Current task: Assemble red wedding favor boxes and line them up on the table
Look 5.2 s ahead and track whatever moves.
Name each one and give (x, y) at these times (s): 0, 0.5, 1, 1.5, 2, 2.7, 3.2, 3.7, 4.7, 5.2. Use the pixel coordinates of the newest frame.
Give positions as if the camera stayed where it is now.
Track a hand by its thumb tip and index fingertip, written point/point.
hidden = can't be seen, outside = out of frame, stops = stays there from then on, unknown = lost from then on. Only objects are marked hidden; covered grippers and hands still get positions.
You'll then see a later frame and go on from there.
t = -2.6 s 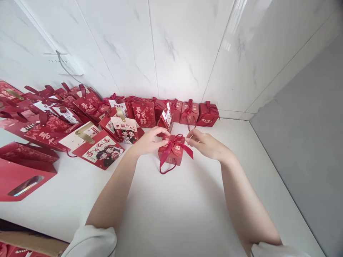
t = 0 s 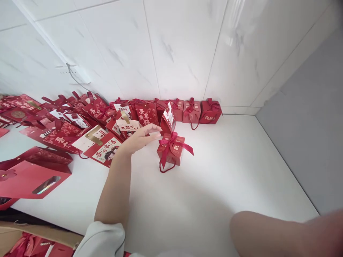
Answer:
red cube favor box with ribbon bow and cord handle: (171, 150) (171, 150) (171, 150) (170, 148) (170, 150) (168, 150) (169, 151) (169, 151) (174, 158) (177, 155)
left hand: (161, 135)/(163, 131) (165, 138)/(167, 134) (168, 142)/(165, 137) (167, 143)/(164, 143) (167, 136)/(166, 138) (164, 143)/(157, 147) (164, 145)/(162, 148) (164, 142)/(158, 148) (167, 150)/(161, 156) (170, 136)/(170, 134)

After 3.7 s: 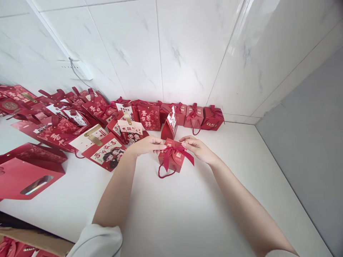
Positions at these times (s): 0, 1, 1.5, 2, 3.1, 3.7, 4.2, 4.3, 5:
red cube favor box with ribbon bow and cord handle: (172, 156) (178, 164) (180, 161) (179, 160) (181, 161) (181, 163) (181, 162) (182, 164) (182, 169)
left hand: (168, 147)/(161, 153) (171, 156)/(164, 161) (174, 142)/(174, 139) (183, 153)/(181, 142) (184, 157)/(182, 146) (167, 139)/(168, 136) (183, 155)/(182, 154) (183, 157)/(184, 157) (180, 161)/(177, 162)
right hand: (183, 144)/(185, 151) (193, 151)/(195, 159) (210, 146)/(207, 155) (176, 172)/(173, 184) (170, 180)/(175, 190) (190, 178)/(189, 185) (199, 155)/(199, 156) (199, 155)/(200, 158) (194, 157)/(191, 160)

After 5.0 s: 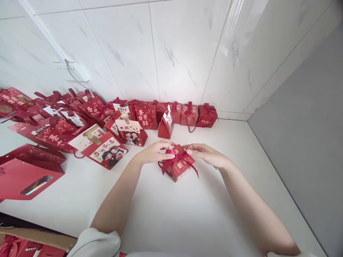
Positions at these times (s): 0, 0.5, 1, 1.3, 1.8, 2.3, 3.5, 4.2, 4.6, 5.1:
red cube favor box with ribbon bow and cord handle: (177, 163) (177, 163) (176, 163) (174, 162) (173, 162) (178, 162) (177, 197) (177, 193) (176, 193) (177, 187)
left hand: (175, 156)/(173, 157) (174, 153)/(172, 158) (172, 152)/(168, 158) (169, 149)/(167, 155) (167, 153)/(161, 157) (168, 156)/(164, 160) (169, 187)/(169, 182) (170, 182)/(164, 184) (168, 182)/(158, 184) (165, 177)/(158, 176)
right hand: (188, 151)/(185, 155) (187, 150)/(181, 156) (186, 148)/(179, 154) (186, 149)/(182, 155) (186, 153)/(187, 159) (193, 150)/(198, 160) (190, 184)/(195, 197) (189, 180)/(199, 191) (191, 181)/(199, 193) (192, 175)/(200, 186)

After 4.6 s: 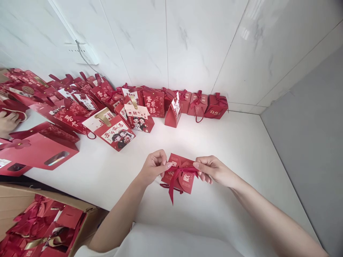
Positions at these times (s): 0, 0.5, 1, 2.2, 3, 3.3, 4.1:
red cube favor box with ribbon bow and cord handle: (180, 173) (181, 168) (183, 157) (183, 148) (183, 149) stops
left hand: (173, 163)/(163, 165) (170, 158)/(163, 158) (172, 148)/(173, 147) (174, 132)/(174, 131) (186, 140)/(185, 137) (188, 144)/(185, 139) (188, 147)/(184, 140)
right hand: (194, 163)/(201, 175) (196, 158)/(203, 169) (198, 145)/(207, 158) (201, 122)/(201, 127) (184, 163)/(187, 175) (179, 158)/(177, 168) (180, 170)/(183, 179)

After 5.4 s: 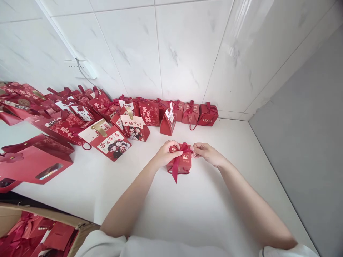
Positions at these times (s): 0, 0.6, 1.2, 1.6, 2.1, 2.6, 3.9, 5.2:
red cube favor box with ribbon bow and cord handle: (180, 159) (179, 159) (180, 159) (178, 161) (177, 165) (177, 165) (177, 167) (183, 158)
left hand: (183, 152)/(179, 151) (179, 148)/(177, 147) (174, 153)/(173, 153) (174, 149)/(171, 156) (173, 155)/(167, 161) (175, 151)/(175, 151) (177, 153)/(177, 153) (184, 152)/(179, 145)
right hand: (191, 148)/(194, 154) (197, 142)/(196, 149) (184, 143)/(183, 145) (188, 150)/(183, 151) (190, 157)/(192, 161) (191, 148)/(184, 151) (177, 176)/(175, 192) (184, 170)/(192, 177)

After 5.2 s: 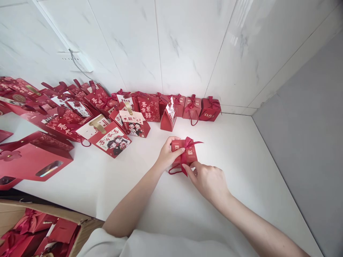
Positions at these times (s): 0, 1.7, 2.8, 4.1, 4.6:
red cube favor box with ribbon bow and cord handle: (184, 154) (180, 148) (179, 143) (176, 144) (176, 144)
right hand: (185, 166)/(194, 174) (190, 156)/(185, 139) (184, 147)/(190, 132) (193, 145)/(197, 133) (188, 147)/(191, 136)

